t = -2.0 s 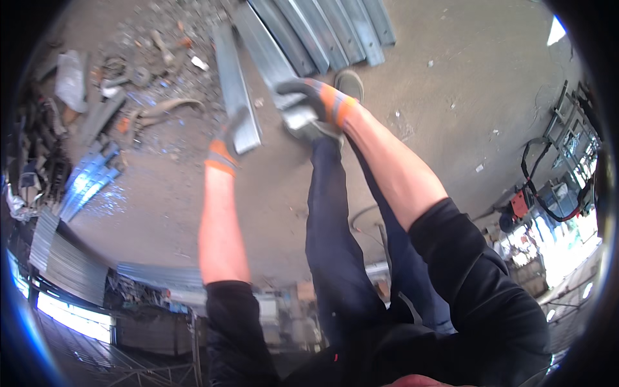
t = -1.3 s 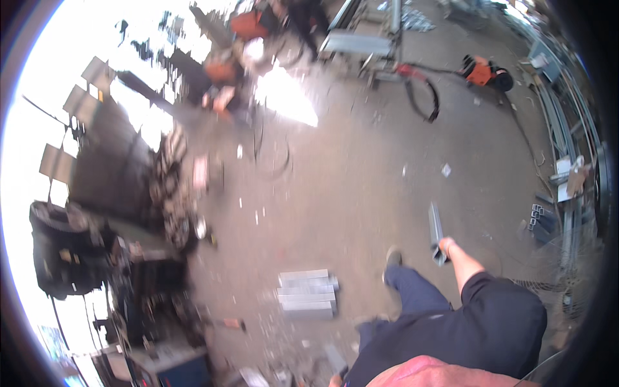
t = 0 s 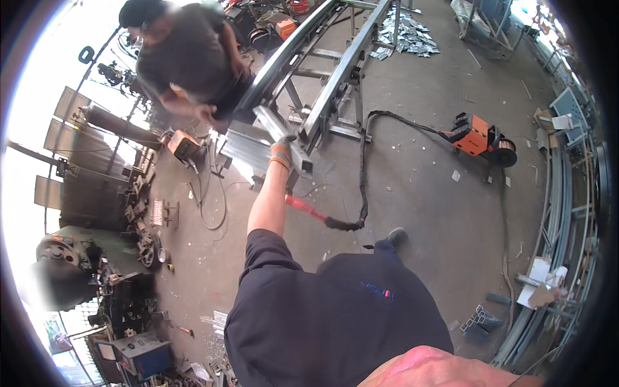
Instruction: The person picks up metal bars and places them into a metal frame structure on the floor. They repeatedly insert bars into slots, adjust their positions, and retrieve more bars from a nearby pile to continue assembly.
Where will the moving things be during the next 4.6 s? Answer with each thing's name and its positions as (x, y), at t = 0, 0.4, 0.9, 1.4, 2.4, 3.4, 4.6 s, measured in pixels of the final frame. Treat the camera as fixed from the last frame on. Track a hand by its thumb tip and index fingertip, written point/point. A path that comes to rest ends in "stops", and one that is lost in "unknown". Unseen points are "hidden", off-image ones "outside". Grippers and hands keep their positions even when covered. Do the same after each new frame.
short galvanized rectangular steel tube: (282, 140) (262, 137) (261, 115) stops
short galvanized rectangular steel tube: (417, 278) (451, 219) (477, 152) (485, 91) (480, 27) outside outside
left hand: (293, 134)/(294, 135) (269, 128)/(256, 134) (322, 88)/(312, 97) (433, 22)/(428, 22) (434, 2)/(433, 4) outside outside
right hand: (424, 282)/(420, 286) (464, 226)/(462, 232) (480, 158)/(479, 165) (465, 101)/(464, 107) (487, 30)/(489, 35) outside outside

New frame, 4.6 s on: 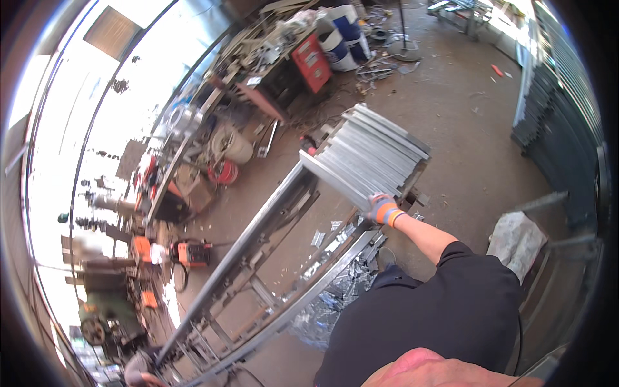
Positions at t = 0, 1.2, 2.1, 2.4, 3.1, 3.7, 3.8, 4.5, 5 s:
short galvanized rectangular steel tube: (339, 183) (336, 176) (337, 166) (338, 167) (337, 170) (339, 172) stops
left hand: (321, 328)/(321, 329) (323, 330)/(322, 331) (349, 329)/(347, 330) (350, 330)/(347, 331) (350, 329)/(347, 331) (355, 332)/(351, 334) (355, 333)/(351, 336) (356, 347)/(358, 347) (366, 341)/(364, 340)
right hand: (364, 214)/(372, 201) (354, 200)/(359, 184) (357, 185)/(360, 164) (359, 185)/(361, 166) (357, 187)/(361, 168) (356, 189)/(360, 169) (359, 186)/(362, 168) (358, 193)/(365, 170) (358, 191)/(364, 169)

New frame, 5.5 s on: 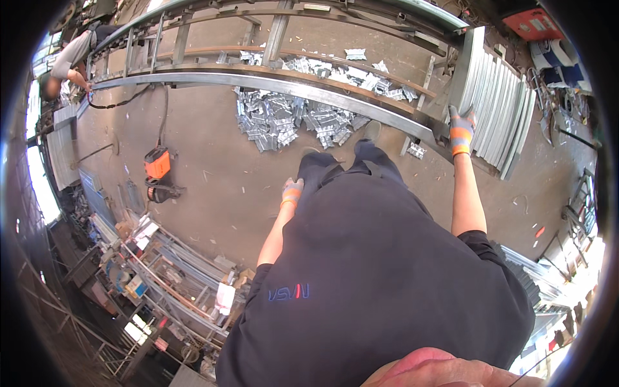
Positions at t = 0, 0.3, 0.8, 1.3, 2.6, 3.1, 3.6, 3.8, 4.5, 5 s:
left hand: (301, 178)/(290, 179) (307, 172)/(297, 172) (312, 170)/(300, 169) (312, 163)/(305, 162) stops
right hand: (450, 113)/(456, 104) (445, 105)/(467, 106) stops

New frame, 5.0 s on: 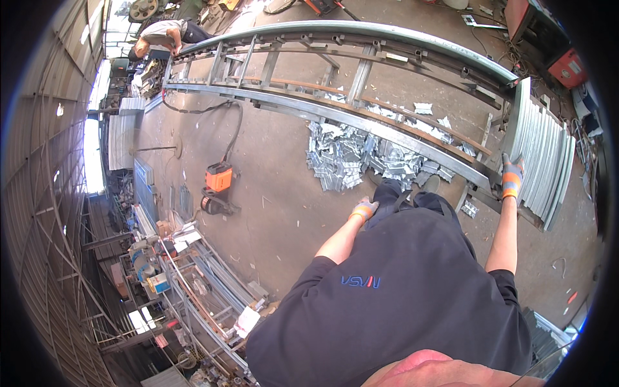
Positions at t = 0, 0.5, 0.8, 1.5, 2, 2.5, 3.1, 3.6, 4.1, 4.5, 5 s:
short galvanized rectangular steel tube: (517, 129) (518, 129) (514, 130) (508, 133) (509, 135) (506, 135) (502, 144) (500, 147) (498, 135) (499, 137) (490, 145)
left hand: (378, 202)/(367, 199) (378, 202)/(369, 199) (376, 201)/(369, 199) (377, 202)/(370, 199) (452, 170)/(449, 146) (454, 164)/(448, 150) (435, 134)/(426, 127) (434, 135)/(423, 131) (432, 134)/(422, 129) (429, 137)/(419, 131) (420, 143)/(415, 135)
right hand: (504, 155)/(519, 158) (503, 157)/(519, 156) (503, 155)/(518, 147) (500, 145)/(509, 122) (500, 141)/(516, 123) (484, 144)/(498, 131) (443, 143)/(456, 128) (489, 129)/(496, 113) (482, 126)/(490, 110) (495, 101)/(505, 87) (489, 42)/(495, 30)

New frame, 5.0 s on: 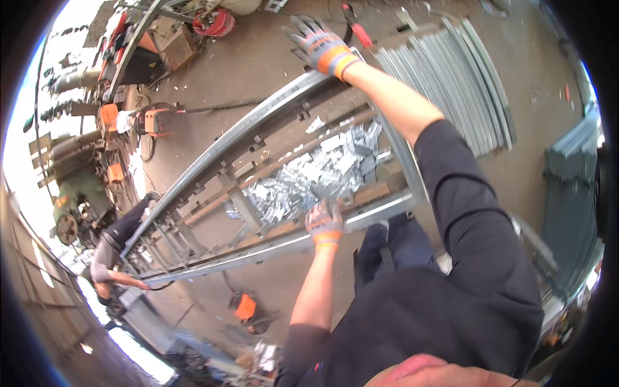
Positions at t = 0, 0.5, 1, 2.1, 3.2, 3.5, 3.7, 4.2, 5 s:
short galvanized rectangular steel tube: (392, 131) (362, 119) (374, 116) (395, 129) stops
left hand: (333, 208)/(324, 203) (323, 213)/(319, 208) (320, 209)/(313, 203) (347, 182)/(336, 181) (347, 183)/(336, 179) (345, 184)/(336, 181) (345, 184)/(335, 181) (343, 190)/(338, 187) (332, 194)/(321, 191)
right hand: (289, 49)/(282, 25) (373, 141)/(375, 118) (382, 135)/(384, 114) (363, 178)/(361, 161) (359, 179)/(363, 162) (360, 179)/(362, 163) (360, 178)/(361, 162) (370, 183)/(367, 176) (410, 227)/(413, 204)

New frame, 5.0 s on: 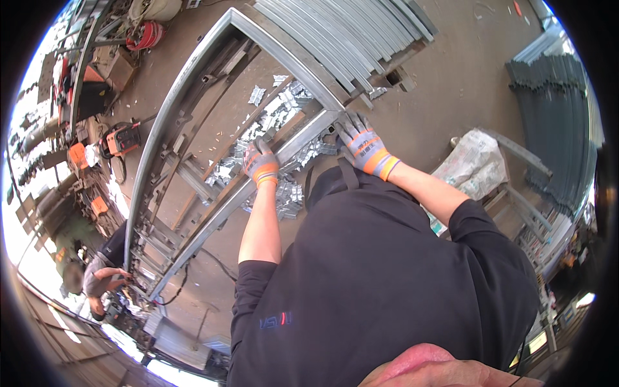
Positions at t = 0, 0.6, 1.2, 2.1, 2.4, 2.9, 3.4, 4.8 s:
short galvanized rectangular steel tube: (288, 58) (284, 57) (274, 50) (299, 113) (299, 113) hidden hidden hidden
left hand: (260, 140)/(254, 142) (259, 155)/(254, 147) (273, 145)/(269, 147) (296, 192)/(280, 195) (348, 222)/(344, 224) (427, 202)/(426, 193) (397, 224)/(396, 220) (396, 240)/(400, 228)
right hand: (345, 148)/(338, 122) (273, 99)/(265, 81) (269, 56)/(260, 30) (308, 149)/(286, 144) (344, 215)/(330, 219) (366, 213)/(360, 217) (385, 235)/(378, 243) (393, 241)/(379, 239)

